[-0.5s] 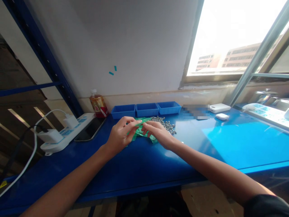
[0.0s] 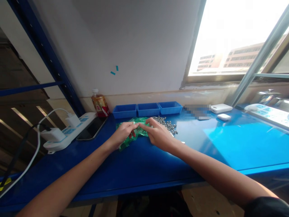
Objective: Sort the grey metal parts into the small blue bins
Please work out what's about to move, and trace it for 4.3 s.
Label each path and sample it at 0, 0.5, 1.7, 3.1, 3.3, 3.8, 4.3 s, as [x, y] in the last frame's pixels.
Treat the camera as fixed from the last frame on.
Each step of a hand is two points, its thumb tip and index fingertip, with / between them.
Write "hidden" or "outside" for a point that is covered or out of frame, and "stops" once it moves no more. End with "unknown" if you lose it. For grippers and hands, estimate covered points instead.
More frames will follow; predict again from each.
small green plastic packet: hidden hidden [156, 111] [148, 123] [153, 117] [144, 121] [148, 117]
left hand: [138, 122]/[139, 132] [125, 106]/[122, 105] [152, 119]/[153, 117] [145, 125]/[151, 120] [148, 128]/[153, 119] [142, 117]/[143, 118] [151, 129]/[153, 128]
right hand: [149, 130]/[138, 124] [146, 130]/[142, 119] [156, 114]/[154, 119] [149, 116]/[145, 126] [152, 114]/[150, 122] [153, 130]/[140, 121] [150, 118]/[151, 128]

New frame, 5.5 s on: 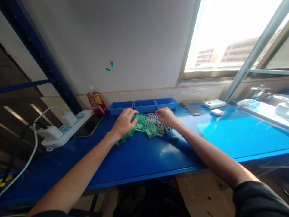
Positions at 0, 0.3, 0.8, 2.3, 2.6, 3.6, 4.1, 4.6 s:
pile of green plastic packets: [135, 125] [131, 120] [130, 119] [121, 123] [129, 124] [120, 123] stops
small green plastic packet: [151, 131] [151, 131] [151, 131] [135, 129] [132, 132] hidden hidden hidden
left hand: [137, 118]/[138, 114] [145, 132]/[149, 124] [138, 125]/[137, 126] [139, 121]/[138, 119] [131, 117]/[130, 114] [147, 128]/[149, 123] [147, 129]/[147, 129] [145, 124]/[147, 122]
right hand: [157, 114]/[154, 114] [155, 120]/[153, 116] [154, 120]/[152, 119] [147, 113]/[147, 112] [146, 132]/[146, 129] [148, 110]/[148, 110] [151, 113]/[151, 109] [147, 121]/[148, 124]

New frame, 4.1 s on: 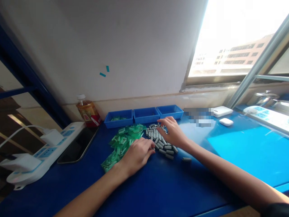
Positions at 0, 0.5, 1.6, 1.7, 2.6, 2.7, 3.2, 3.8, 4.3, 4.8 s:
grey metal cylinder: hidden hidden hidden hidden [151, 138] [151, 140] [153, 116] hidden hidden hidden
grey metal cylinder: hidden hidden hidden hidden hidden hidden hidden [153, 136] [153, 116] hidden
left hand: [154, 150]/[154, 150] [152, 145]/[154, 141] [148, 135]/[145, 138] [147, 135]/[145, 138] [149, 138]/[147, 138] [150, 138]/[147, 138] [157, 143]/[154, 142] [153, 137]/[152, 137] [161, 153]/[164, 146] [153, 139]/[151, 141]
right hand: [158, 129]/[157, 123] [154, 140]/[155, 143] [151, 145]/[149, 141] [150, 145]/[150, 143] [154, 142]/[152, 137] [153, 143]/[151, 142] [152, 117]/[153, 118] [156, 144]/[153, 138] [155, 117]/[152, 116] [155, 142]/[151, 136]

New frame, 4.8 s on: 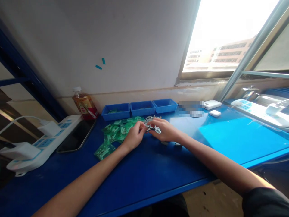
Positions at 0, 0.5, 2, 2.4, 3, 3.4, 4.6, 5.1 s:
grey metal cylinder: [147, 127] [144, 128] [149, 115] hidden hidden hidden hidden hidden
left hand: [148, 127]/[146, 129] [144, 124]/[142, 125] [148, 127]/[148, 124] [165, 156]/[169, 146] [158, 144]/[156, 138] [157, 139]/[154, 129] [153, 141]/[152, 143] [155, 143]/[158, 142]
right hand: [150, 130]/[146, 125] [145, 134]/[144, 132] [151, 117]/[152, 117] [154, 111]/[153, 111] [166, 126]/[162, 127] [159, 123]/[160, 124] [160, 104]/[162, 100] [166, 120]/[165, 122]

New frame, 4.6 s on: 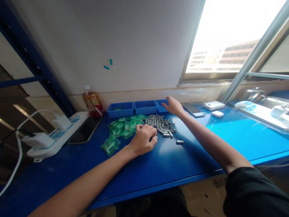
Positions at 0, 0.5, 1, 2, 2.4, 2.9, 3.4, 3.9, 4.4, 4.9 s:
small metal nut: hidden hidden hidden hidden hidden [159, 114] [148, 122] [148, 124] hidden hidden
left hand: [156, 137]/[155, 139] [158, 139]/[160, 138] [158, 132]/[155, 130] [157, 135]/[156, 136] [158, 134]/[156, 136] [158, 134]/[157, 136] [149, 125]/[148, 120] [147, 121]/[147, 126] [157, 134]/[155, 134] [155, 133]/[155, 135]
right hand: [163, 103]/[166, 100] [169, 119]/[168, 121] [158, 124]/[155, 127] [163, 102]/[164, 103] [159, 114]/[156, 114] [160, 114]/[158, 113] [150, 122]/[147, 121] [149, 126]/[146, 124] [161, 99]/[163, 101] [168, 121]/[166, 122]

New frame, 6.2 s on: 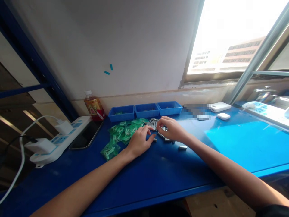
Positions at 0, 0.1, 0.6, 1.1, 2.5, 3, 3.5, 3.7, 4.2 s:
small metal nut: [158, 128] [155, 127] [152, 128] [160, 110] hidden hidden hidden hidden hidden
left hand: [155, 135]/[154, 130] [154, 134]/[153, 129] [152, 131]/[152, 130] [156, 134]/[156, 134] [152, 133]/[153, 128] [151, 143]/[153, 134] [152, 143]/[152, 134] [152, 142]/[153, 134] [151, 132]/[150, 129]
right hand: [159, 128]/[158, 129] [157, 129]/[157, 130] [154, 131]/[152, 129] [161, 110]/[161, 112] [157, 121]/[153, 118] [156, 123]/[151, 123] [154, 128]/[152, 129] [156, 128]/[154, 130] [156, 121]/[153, 121]

